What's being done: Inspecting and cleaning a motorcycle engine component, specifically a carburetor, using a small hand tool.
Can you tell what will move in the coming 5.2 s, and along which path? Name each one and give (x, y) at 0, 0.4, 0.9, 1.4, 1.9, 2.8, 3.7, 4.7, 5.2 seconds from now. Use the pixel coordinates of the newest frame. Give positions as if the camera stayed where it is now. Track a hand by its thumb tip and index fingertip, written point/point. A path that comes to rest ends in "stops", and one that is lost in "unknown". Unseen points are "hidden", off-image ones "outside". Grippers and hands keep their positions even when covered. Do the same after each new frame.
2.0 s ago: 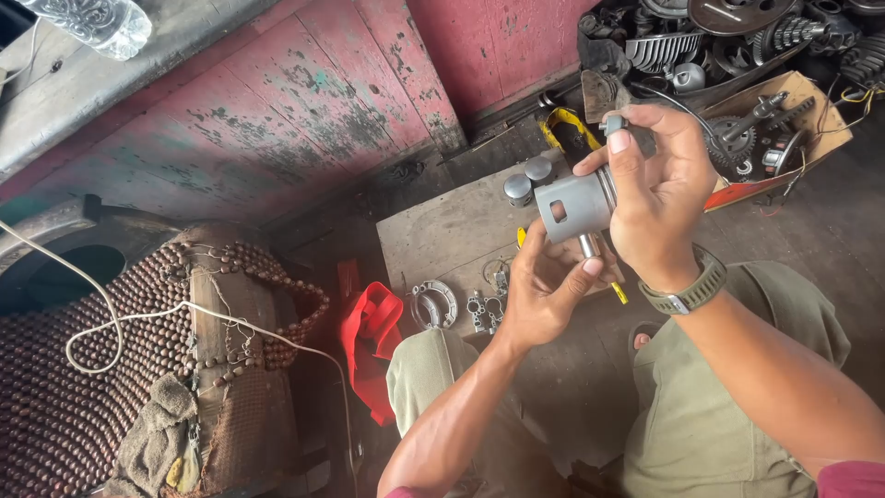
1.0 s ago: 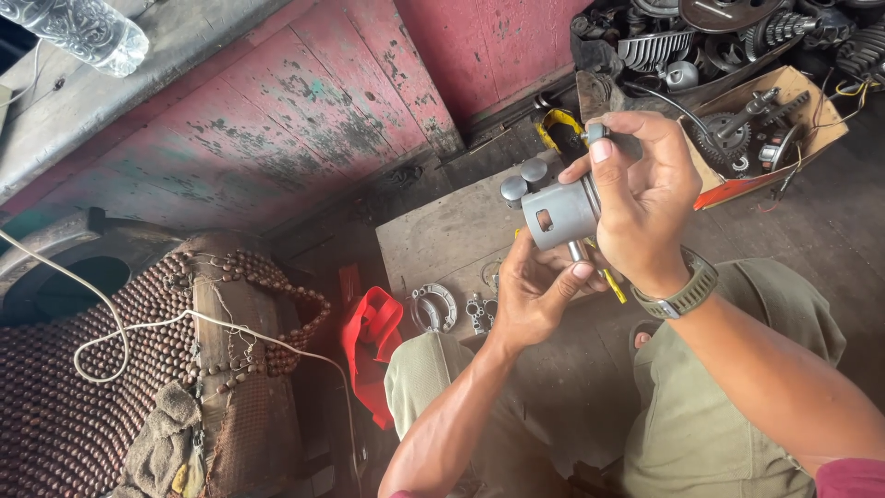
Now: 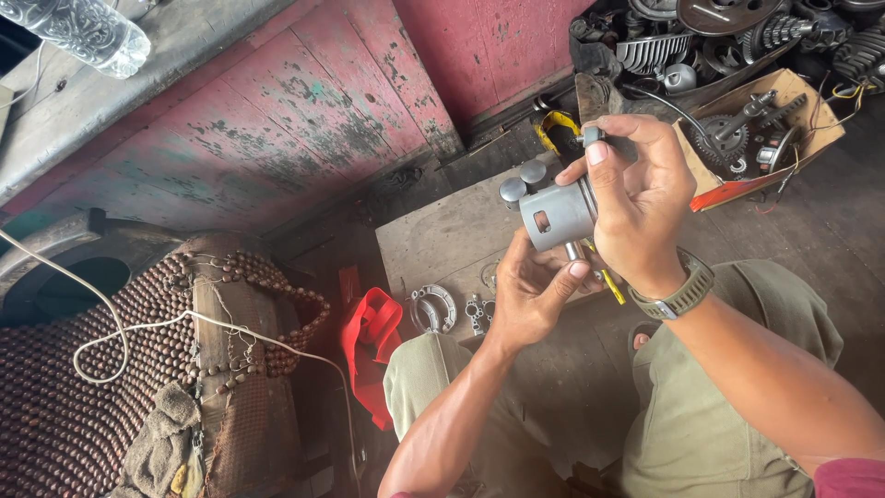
grey metal piston: (557, 216) (557, 216) (557, 216) (555, 216) (555, 216) (556, 217) (565, 214) (535, 222) (458, 216)
small grey carburetor slide: (593, 136) (593, 136) (593, 136) (591, 138) (591, 138) (592, 138) (601, 134) (566, 158) (581, 150)
left hand: (587, 270)/(568, 217) (587, 271)/(568, 220) (586, 270)/(567, 217) (583, 270)/(567, 219) (584, 269)/(568, 219) (580, 267)/(562, 217) (596, 276)/(560, 215) (539, 249)/(498, 199) (449, 207)/(463, 216)
right hand: (602, 147)/(603, 127) (603, 147)/(604, 127) (602, 148)/(603, 129) (601, 148)/(602, 129) (601, 148)/(602, 129) (602, 150)/(603, 131) (611, 142)/(612, 123) (573, 161)/(576, 149) (597, 148)/(614, 150)

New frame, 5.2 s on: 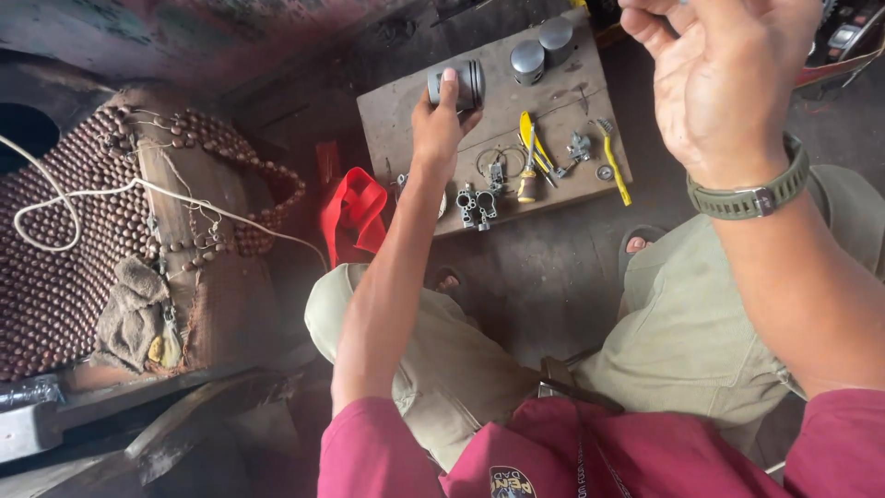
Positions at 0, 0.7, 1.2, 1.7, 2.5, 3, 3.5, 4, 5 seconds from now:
grey metal piston: (458, 86) (469, 132) (458, 127) (453, 127) (453, 135) stops
grey twin-bore carburetor body: (476, 208) (476, 208) (476, 208) (476, 208) (476, 208) (476, 208) (490, 213) (491, 187) (541, 115)
left hand: (448, 72)/(464, 87) (466, 122)/(452, 131) (450, 114)/(453, 129) (469, 131)/(435, 125) (471, 132)/(435, 127) (504, 200)/(459, 178) (503, 214)/(458, 188) (506, 191)/(455, 146) (537, 144)/(486, 78)
right hand: outside outside outside outside outside outside (720, 2)/outside outside outside

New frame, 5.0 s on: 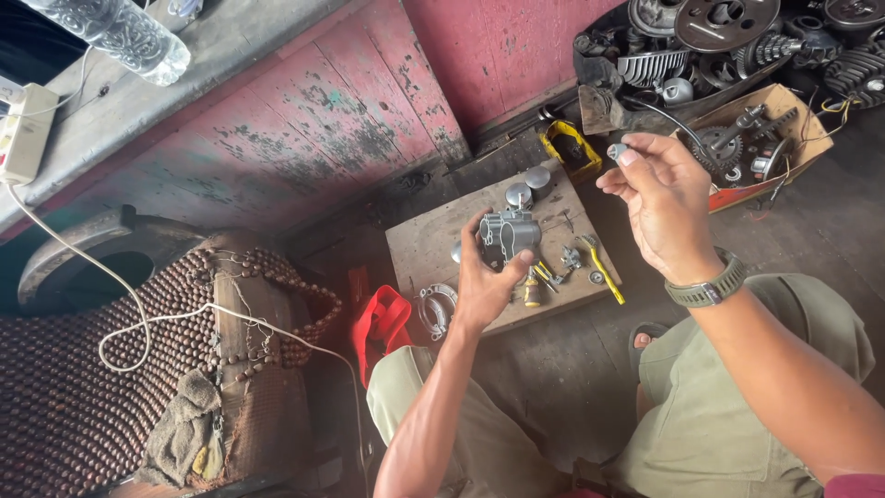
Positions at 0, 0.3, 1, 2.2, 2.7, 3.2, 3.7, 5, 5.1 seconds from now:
small grey carburetor slide: (618, 152) (592, 153) (592, 154) (615, 164) (608, 162) (600, 164) stops
grey twin-bore carburetor body: (509, 235) (495, 224) (509, 209) (527, 241) (514, 245) (509, 251) stops
left hand: (528, 254)/(486, 211) (520, 247)/(481, 205) (530, 242)/(485, 191) (499, 244)/(519, 228) (526, 260)/(507, 223) (526, 275)/(500, 228) stops
right hand: (625, 154)/(628, 140) (595, 156)/(599, 143) (599, 159)/(600, 143) (624, 170)/(624, 153) (617, 169)/(617, 153) (607, 169)/(607, 156) (608, 169)/(608, 156) (603, 173)/(600, 158) (603, 174)/(602, 159)

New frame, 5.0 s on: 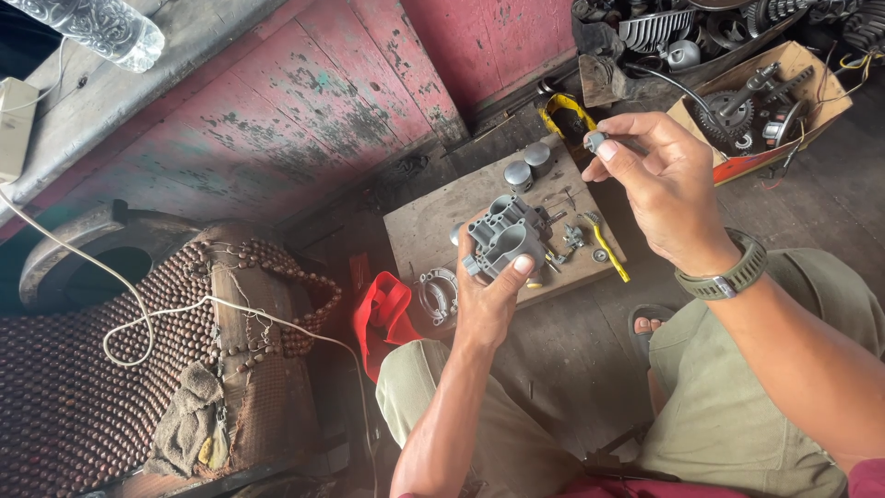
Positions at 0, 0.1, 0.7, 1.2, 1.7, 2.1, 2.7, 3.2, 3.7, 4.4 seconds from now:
small grey carburetor slide: (595, 141) (595, 141) (595, 143) (592, 143) (590, 146) (589, 147) (584, 149) (584, 151) (571, 185) (575, 186)
grey twin-bore carburetor body: (506, 238) (507, 238) (506, 238) (505, 239) (506, 240) (505, 241) (507, 242) (507, 243) (511, 249) (515, 257)
left hand: (527, 261)/(499, 215) (528, 260)/(500, 216) (526, 258)/(500, 216) (523, 259)/(501, 220) (524, 258)/(504, 218) (525, 258)/(503, 213) (528, 261)/(504, 216) (532, 263)/(505, 217) (548, 284)/(503, 214) (564, 295)/(499, 216)
right hand: (604, 146)/(601, 130) (604, 147)/(603, 130) (604, 146)/(601, 132) (601, 149)/(601, 133) (597, 152)/(596, 134) (596, 153)/(595, 136) (594, 155)/(593, 138) (592, 157)/(592, 139) (581, 192)/(576, 170) (586, 192)/(581, 176)

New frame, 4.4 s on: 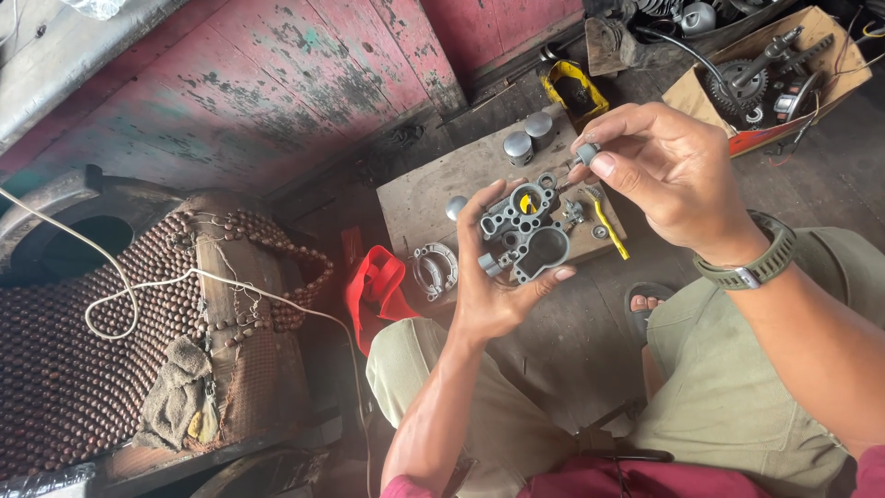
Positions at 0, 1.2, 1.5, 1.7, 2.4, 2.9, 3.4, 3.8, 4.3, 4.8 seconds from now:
small grey carburetor slide: (585, 155) (579, 161) (585, 155) (573, 169) (552, 188) (532, 219) (567, 217) (568, 236) hidden hidden
grey twin-bore carburetor body: (523, 230) (485, 247) (481, 255) (481, 255) (479, 263) stops
small silver carburetor housing: (574, 212) (574, 212) (574, 212) (574, 212) (574, 212) (574, 212) (574, 212) (574, 212) (574, 212) (593, 201)
yellow toothbrush: (607, 224) (607, 224) (607, 224) (607, 224) (607, 224) (607, 224) (607, 224) (607, 224) (607, 202) (615, 198)
left hand: (569, 273)/(502, 187) (501, 245)/(485, 258) (500, 254)/(468, 264) (500, 251)/(468, 264) (486, 240)/(452, 261) (521, 205)/(528, 196) (520, 233)/(516, 232) (549, 239)/(545, 236) (558, 225)/(555, 220) (588, 230)/(576, 196)
right hand: (596, 162)/(592, 145) (579, 155)/(583, 140) (586, 156)/(590, 140) (574, 169)/(573, 156) (554, 186)/(552, 175) (534, 212)/(526, 205) (569, 226)/(565, 224) (578, 240)/(577, 238) (602, 235)/(609, 223) (602, 228)/(606, 227)

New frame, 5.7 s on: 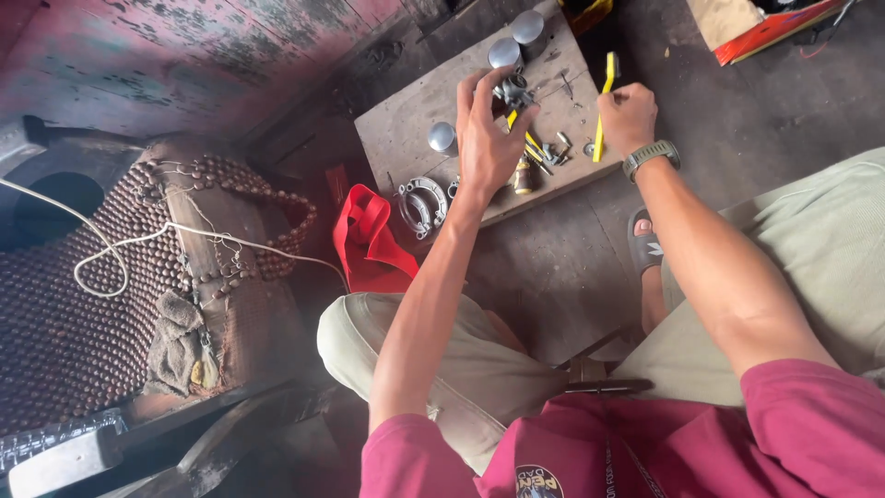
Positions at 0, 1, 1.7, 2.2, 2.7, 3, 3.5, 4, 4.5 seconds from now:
small silver carburetor housing: (512, 95) (479, 119) (450, 142) (451, 136) (428, 143) (447, 125) (462, 145) (457, 153) (461, 156)
yellow toothbrush: (604, 107) (511, 103) (544, 122) (444, 84) (503, 72) (526, 97) (525, 98) (500, 140) (523, 113)
left hand: (534, 112)/(513, 69) (532, 143)/(469, 83) (511, 145)/(455, 100) (521, 142)/(480, 104) (498, 155)/(451, 93) (502, 142)/(468, 105) (520, 154)/(466, 117) (508, 160)/(478, 126) (520, 160)/(481, 140)
right hand: (605, 96)/(605, 101) (528, 132)/(526, 116) (593, 129)/(596, 134) (561, 53)/(561, 74) (550, 71)/(541, 58) (552, 112)/(551, 87) (553, 112)/(570, 106) (527, 152)/(557, 155) (545, 124)/(573, 130)

